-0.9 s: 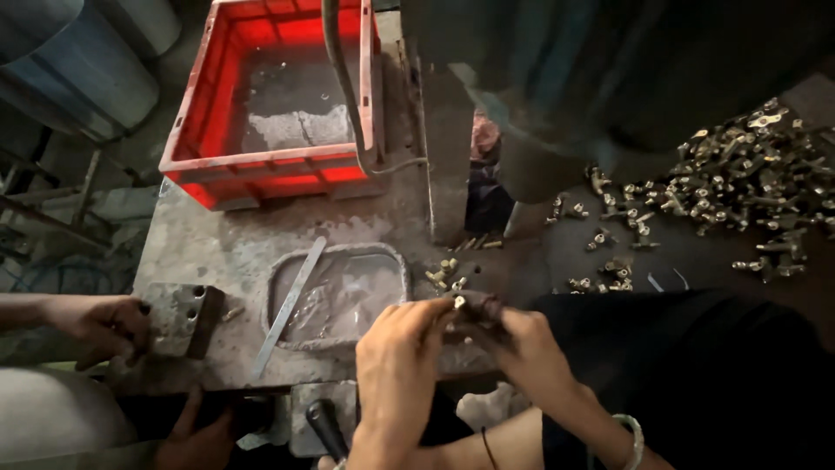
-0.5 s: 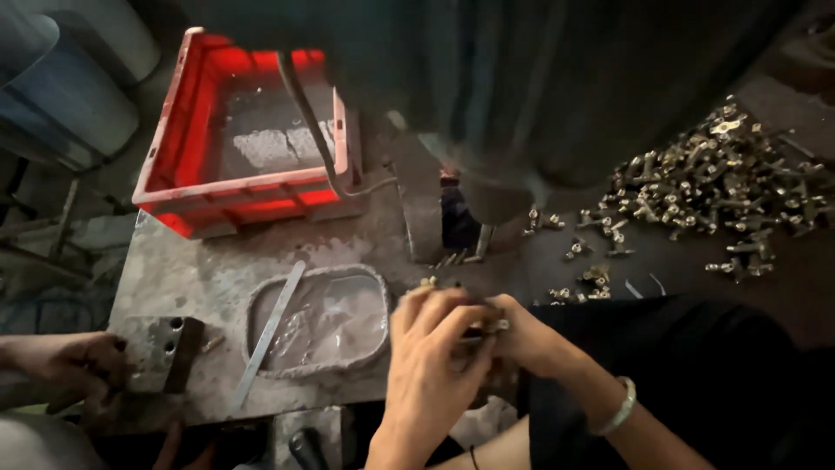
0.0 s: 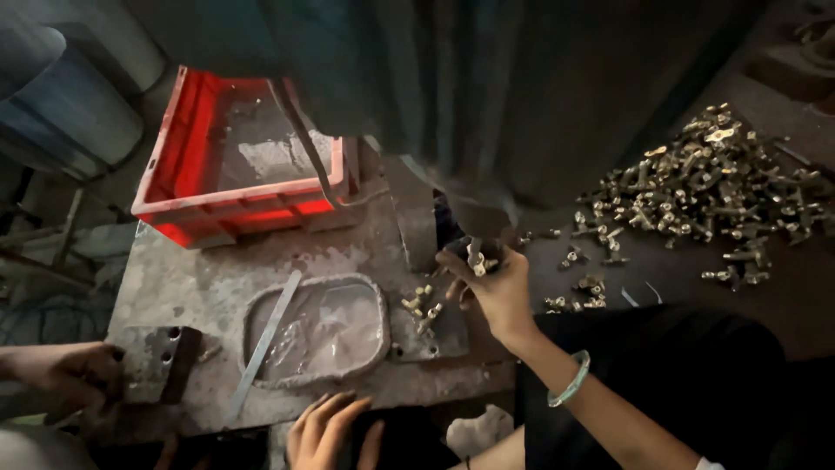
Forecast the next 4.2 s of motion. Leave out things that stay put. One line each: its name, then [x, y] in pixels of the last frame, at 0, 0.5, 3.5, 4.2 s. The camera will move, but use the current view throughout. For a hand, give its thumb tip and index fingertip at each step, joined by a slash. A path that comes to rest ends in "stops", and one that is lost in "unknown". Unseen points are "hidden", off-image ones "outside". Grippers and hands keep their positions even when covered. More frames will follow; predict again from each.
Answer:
brass fitting with dark holder: [478, 258] [476, 258] [489, 261] [495, 263]
left hand: [372, 422]/[359, 401] [353, 419]/[308, 396] [397, 403]/[378, 376] [447, 314]/[448, 282]
right hand: [443, 260]/[452, 263] [434, 266]/[440, 277] [467, 259]/[463, 248] [469, 262]/[471, 255]

